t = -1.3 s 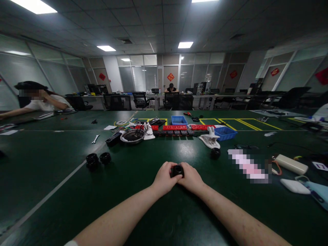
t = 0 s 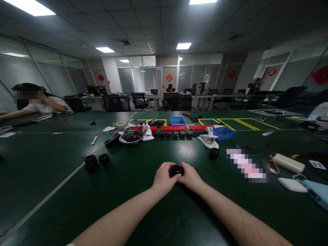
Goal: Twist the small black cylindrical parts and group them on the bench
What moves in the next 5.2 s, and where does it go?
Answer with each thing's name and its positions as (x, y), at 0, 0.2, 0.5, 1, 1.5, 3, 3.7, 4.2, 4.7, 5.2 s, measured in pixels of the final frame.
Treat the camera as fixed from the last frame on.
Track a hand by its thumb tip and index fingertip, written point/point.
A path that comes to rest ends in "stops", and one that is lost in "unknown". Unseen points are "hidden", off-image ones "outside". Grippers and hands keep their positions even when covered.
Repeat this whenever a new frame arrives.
right hand: (176, 177)/(179, 172) (176, 176)/(177, 169) (179, 181)/(175, 172) (180, 181)/(177, 175) (176, 176)/(180, 172) (177, 179)/(181, 172) (180, 180)/(174, 166) (181, 180)/(175, 174) (177, 183)/(181, 173) (178, 184)/(175, 172)

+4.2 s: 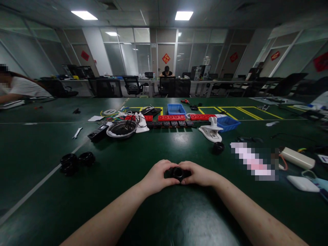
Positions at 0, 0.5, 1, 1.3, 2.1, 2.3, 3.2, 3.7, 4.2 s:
right hand: (182, 185)/(175, 176) (178, 186)/(182, 175) (178, 189)/(175, 173) (180, 189)/(176, 177) (176, 179)/(181, 175) (175, 179)/(178, 170) (178, 185)/(178, 175) (176, 184)/(175, 170) (183, 188)/(177, 177)

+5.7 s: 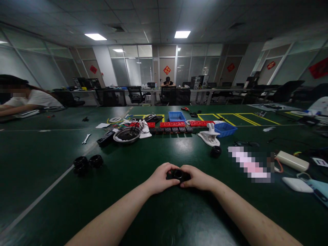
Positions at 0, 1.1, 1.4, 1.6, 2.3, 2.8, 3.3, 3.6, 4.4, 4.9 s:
black cylindrical threaded body: (177, 174) (176, 173) (177, 175) (178, 176) (177, 173) (178, 173) (177, 173) (177, 173) (172, 172) (171, 171)
black cylindrical ring collar: (179, 176) (178, 176) (179, 177) (179, 178) (178, 175) (179, 176) (177, 175) (177, 175) (190, 159) (186, 165)
left hand: (179, 183)/(180, 171) (178, 180)/(178, 169) (179, 183)/(181, 172) (179, 184)/(181, 172) (180, 179)/(176, 170) (177, 174)/(172, 158) (159, 154)/(158, 167) (170, 174)/(173, 163) (178, 181)/(173, 170) (176, 178)/(172, 168)
right hand: (182, 187)/(178, 178) (176, 187)/(175, 172) (182, 190)/(178, 177) (182, 190)/(178, 179) (175, 182)/(181, 175) (177, 189)/(176, 163) (182, 164)/(181, 158) (180, 167)/(178, 160) (184, 161)/(186, 154) (185, 169)/(186, 160)

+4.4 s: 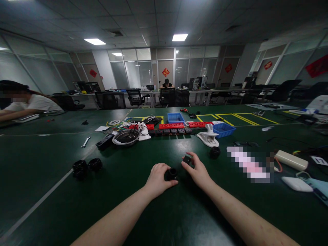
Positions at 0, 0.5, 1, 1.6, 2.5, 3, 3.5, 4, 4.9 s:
black cylindrical threaded body: (171, 174) (170, 173) (169, 173) (186, 194) (232, 161) (228, 157) (226, 155) stops
black cylindrical ring collar: (189, 161) (185, 166) (183, 169) (183, 169) (183, 169) (183, 169) (184, 168) (214, 181) (232, 151)
left hand: (177, 183)/(172, 172) (175, 180)/(171, 170) (173, 180)/(169, 168) (187, 205)/(177, 194) (184, 199)/(177, 195) (184, 198)/(177, 195) (182, 197)/(177, 193) (184, 195)/(178, 194) (184, 191)/(178, 192)
right hand: (183, 163)/(185, 156) (184, 171)/(185, 162) (189, 159)/(190, 152) (182, 200)/(186, 189) (226, 163)/(231, 163) (224, 159)/(234, 158) (179, 171)/(186, 161) (209, 185)/(208, 174) (227, 151)/(229, 144)

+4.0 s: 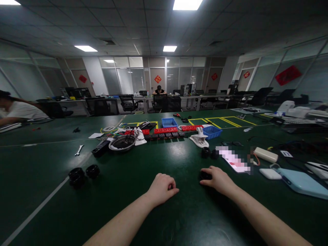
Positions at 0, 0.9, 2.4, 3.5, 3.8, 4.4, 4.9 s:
black cylindrical ring collar: (206, 176) (219, 149) (214, 152) stops
black cylindrical part with collar: (93, 171) (93, 171) (93, 171) (92, 171) (92, 170) (159, 174) (171, 179)
left hand: (180, 190)/(175, 190) (180, 187)/(175, 189) (173, 173)/(173, 184) (95, 169)/(90, 165) (96, 171)/(92, 168) (162, 180)/(162, 171) (173, 188)/(171, 172)
right hand: (201, 181)/(200, 171) (215, 150)/(216, 144) (195, 157)/(196, 167) (176, 174)/(174, 171) (176, 174)/(174, 175) (180, 173)/(176, 173) (180, 189)/(173, 174)

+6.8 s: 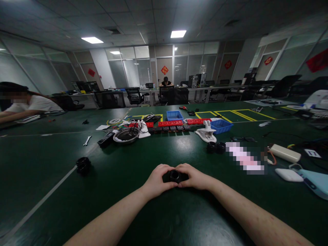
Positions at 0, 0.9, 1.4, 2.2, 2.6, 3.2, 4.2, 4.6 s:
left hand: (178, 185)/(178, 171) (175, 178)/(173, 165) (175, 183)/(176, 170) (176, 183)/(175, 171) (176, 181)/(174, 170) (176, 184)/(176, 171) (177, 183)/(175, 171) (177, 187)/(177, 173)
right hand: (178, 187)/(172, 175) (173, 182)/(175, 170) (179, 185)/(173, 176) (175, 188)/(177, 176) (172, 189)/(173, 172) (178, 188)/(175, 180) (172, 190)/(177, 175) (180, 192)/(175, 178)

